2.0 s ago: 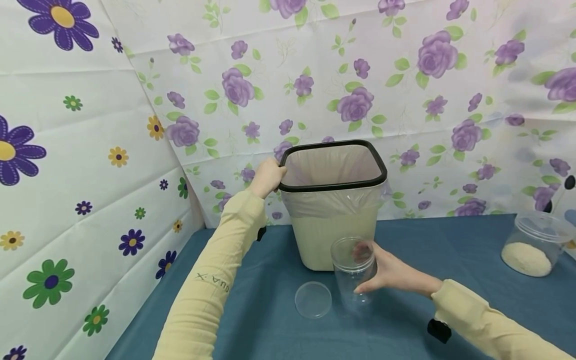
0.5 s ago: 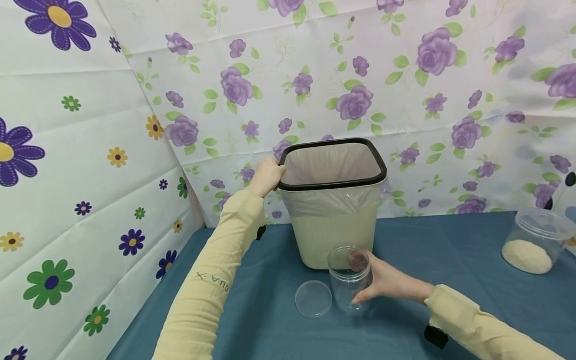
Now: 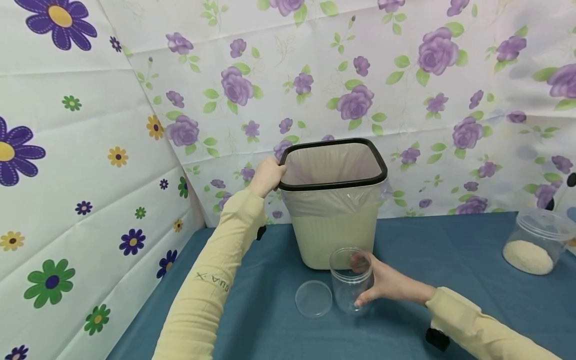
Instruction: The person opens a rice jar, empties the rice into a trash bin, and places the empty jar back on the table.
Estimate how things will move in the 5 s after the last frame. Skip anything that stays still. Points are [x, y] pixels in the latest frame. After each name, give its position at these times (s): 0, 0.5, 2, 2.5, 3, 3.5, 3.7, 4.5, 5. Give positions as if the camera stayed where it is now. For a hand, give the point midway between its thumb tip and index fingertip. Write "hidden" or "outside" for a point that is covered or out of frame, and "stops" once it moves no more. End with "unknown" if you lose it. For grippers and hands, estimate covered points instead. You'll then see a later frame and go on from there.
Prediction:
right hand: [349, 272] [351, 274] [411, 240] [437, 227] [466, 213] [501, 206] [510, 207] [512, 213] [514, 213]

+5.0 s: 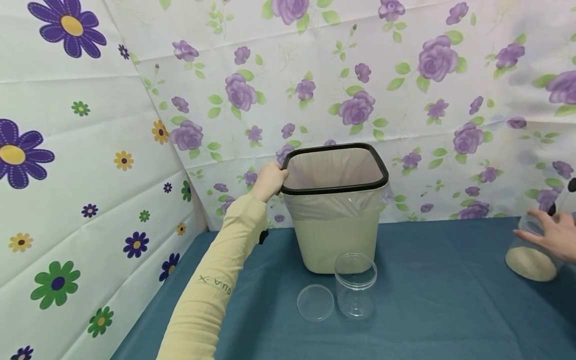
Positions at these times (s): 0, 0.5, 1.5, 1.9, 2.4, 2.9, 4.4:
clear jar with rice: [536, 250] [535, 252] [504, 245] [481, 244] [461, 242] [437, 243] [417, 241]
clear screw lid of the rice jar: [546, 227] [544, 229] [516, 222] [492, 219] [471, 217] [449, 218] [427, 217]
right hand: [516, 218] [514, 221] [485, 218] [464, 217] [443, 218] [423, 218] [404, 215]

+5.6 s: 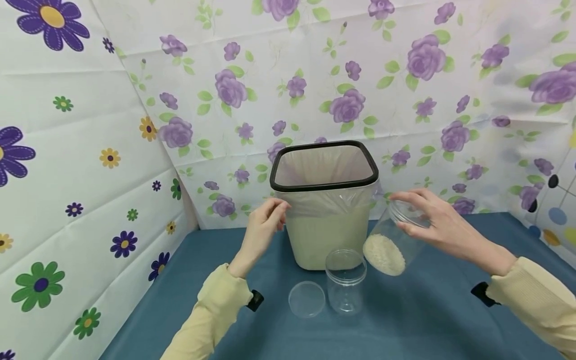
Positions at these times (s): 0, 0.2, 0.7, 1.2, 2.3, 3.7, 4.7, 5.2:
clear jar with rice: [394, 239] [392, 240] [377, 241] [366, 242] [358, 240] [350, 251] [345, 235] [347, 237]
clear screw lid of the rice jar: [409, 213] [408, 213] [392, 214] [381, 214] [370, 213] [366, 220] [360, 211] [364, 215]
left hand: [285, 205] [297, 208] [339, 227] [357, 231] [354, 236] [348, 238] [338, 230] [339, 232]
right hand: [388, 212] [386, 211] [372, 212] [362, 213] [350, 208] [347, 213] [354, 191] [343, 198]

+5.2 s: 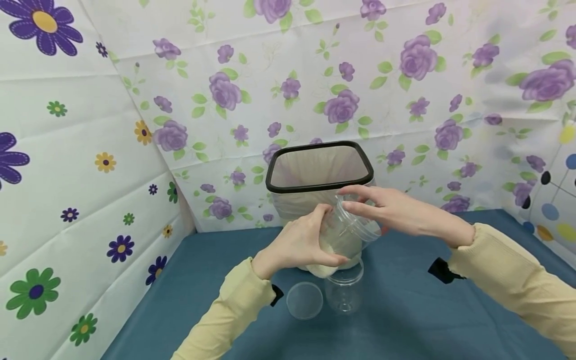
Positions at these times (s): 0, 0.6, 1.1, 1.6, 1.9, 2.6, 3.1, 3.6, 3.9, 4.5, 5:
clear jar with rice: [342, 238] [340, 239] [337, 244] [335, 251] [334, 256] [334, 256] [335, 255] [337, 247] stops
clear screw lid of the rice jar: [358, 216] [357, 217] [353, 218] [352, 222] [352, 226] [355, 227] [357, 230] [357, 226] [354, 226] [358, 229] [358, 230]
left hand: [334, 233] [334, 233] [336, 238] [336, 244] [339, 245] [338, 245] [334, 253] [334, 245] [331, 243] [331, 244] [332, 248]
right hand: [338, 199] [333, 205] [331, 209] [331, 215] [333, 221] [343, 221] [349, 207] [344, 199] [344, 203] [339, 213] [337, 219]

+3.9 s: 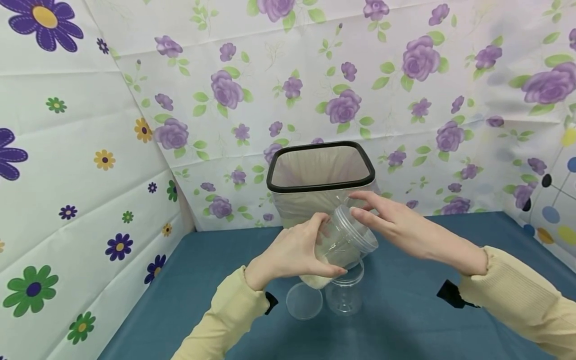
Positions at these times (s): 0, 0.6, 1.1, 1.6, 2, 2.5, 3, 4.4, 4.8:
clear jar with rice: [336, 247] [336, 248] [337, 250] [331, 258] [331, 261] [331, 266] [332, 259] stops
clear screw lid of the rice jar: [356, 227] [360, 230] [360, 231] [353, 236] [352, 239] [355, 247] [355, 236] stops
left hand: [332, 243] [333, 244] [334, 248] [333, 254] [332, 256] [332, 259] [330, 254] stops
right hand: [346, 204] [341, 214] [339, 220] [335, 228] [336, 234] [339, 243] [343, 229] [338, 222] [333, 227]

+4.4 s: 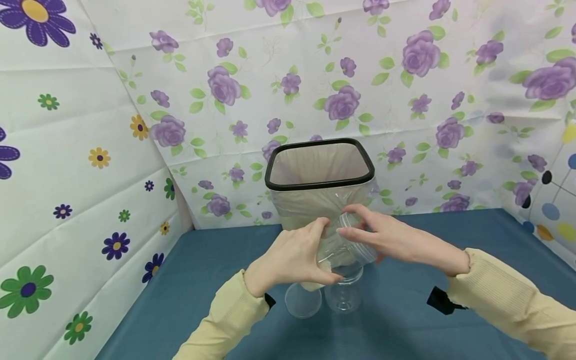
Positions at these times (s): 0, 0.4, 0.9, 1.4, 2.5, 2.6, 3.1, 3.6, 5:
clear jar with rice: [334, 251] [332, 255] [329, 260] [329, 259] [332, 258] [332, 258] [332, 257] [330, 259] [319, 251]
clear screw lid of the rice jar: [358, 236] [354, 235] [352, 241] [352, 239] [358, 242] [358, 242] [359, 242] [356, 241] [380, 226]
left hand: [330, 253] [330, 251] [330, 257] [329, 255] [330, 255] [330, 255] [331, 257] [330, 255] [314, 246]
right hand: [337, 221] [332, 226] [335, 238] [339, 223] [343, 215] [342, 218] [338, 225] [334, 226] [358, 214]

